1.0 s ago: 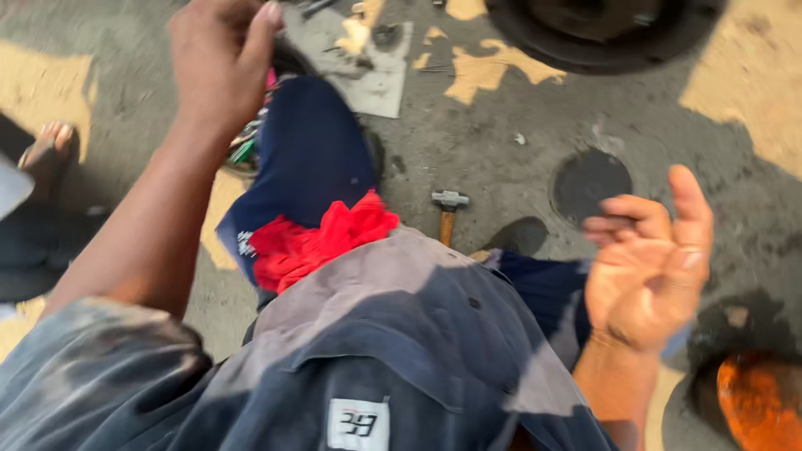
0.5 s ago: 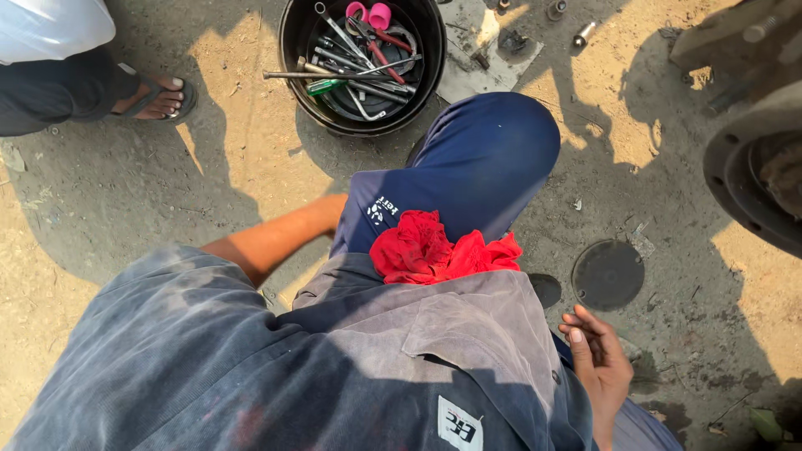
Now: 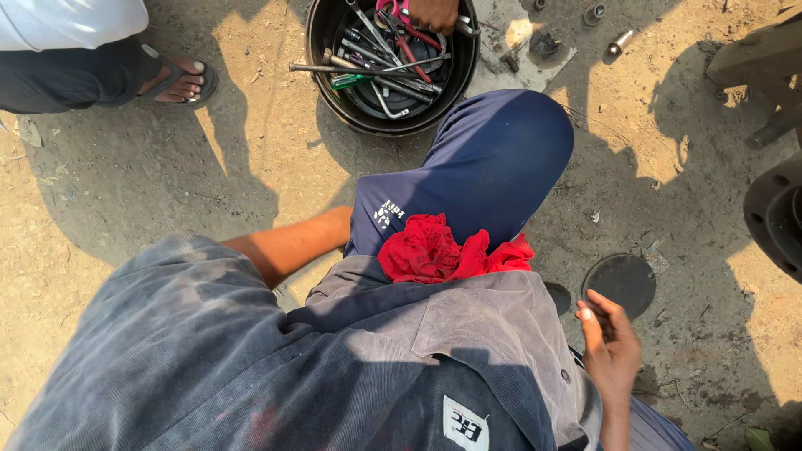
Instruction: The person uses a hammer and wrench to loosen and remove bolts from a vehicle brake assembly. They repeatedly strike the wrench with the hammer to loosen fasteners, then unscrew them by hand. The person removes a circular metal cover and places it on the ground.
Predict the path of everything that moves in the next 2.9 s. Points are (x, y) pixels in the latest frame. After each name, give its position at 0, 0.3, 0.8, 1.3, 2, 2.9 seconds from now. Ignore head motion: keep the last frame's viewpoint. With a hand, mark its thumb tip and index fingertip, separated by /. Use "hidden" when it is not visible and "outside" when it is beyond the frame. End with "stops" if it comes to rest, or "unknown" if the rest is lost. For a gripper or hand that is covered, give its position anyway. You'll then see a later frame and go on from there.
right hand: (585, 312)/(590, 293) (543, 301)/(543, 289) (532, 298)/(536, 288) (542, 301)/(543, 291) stops

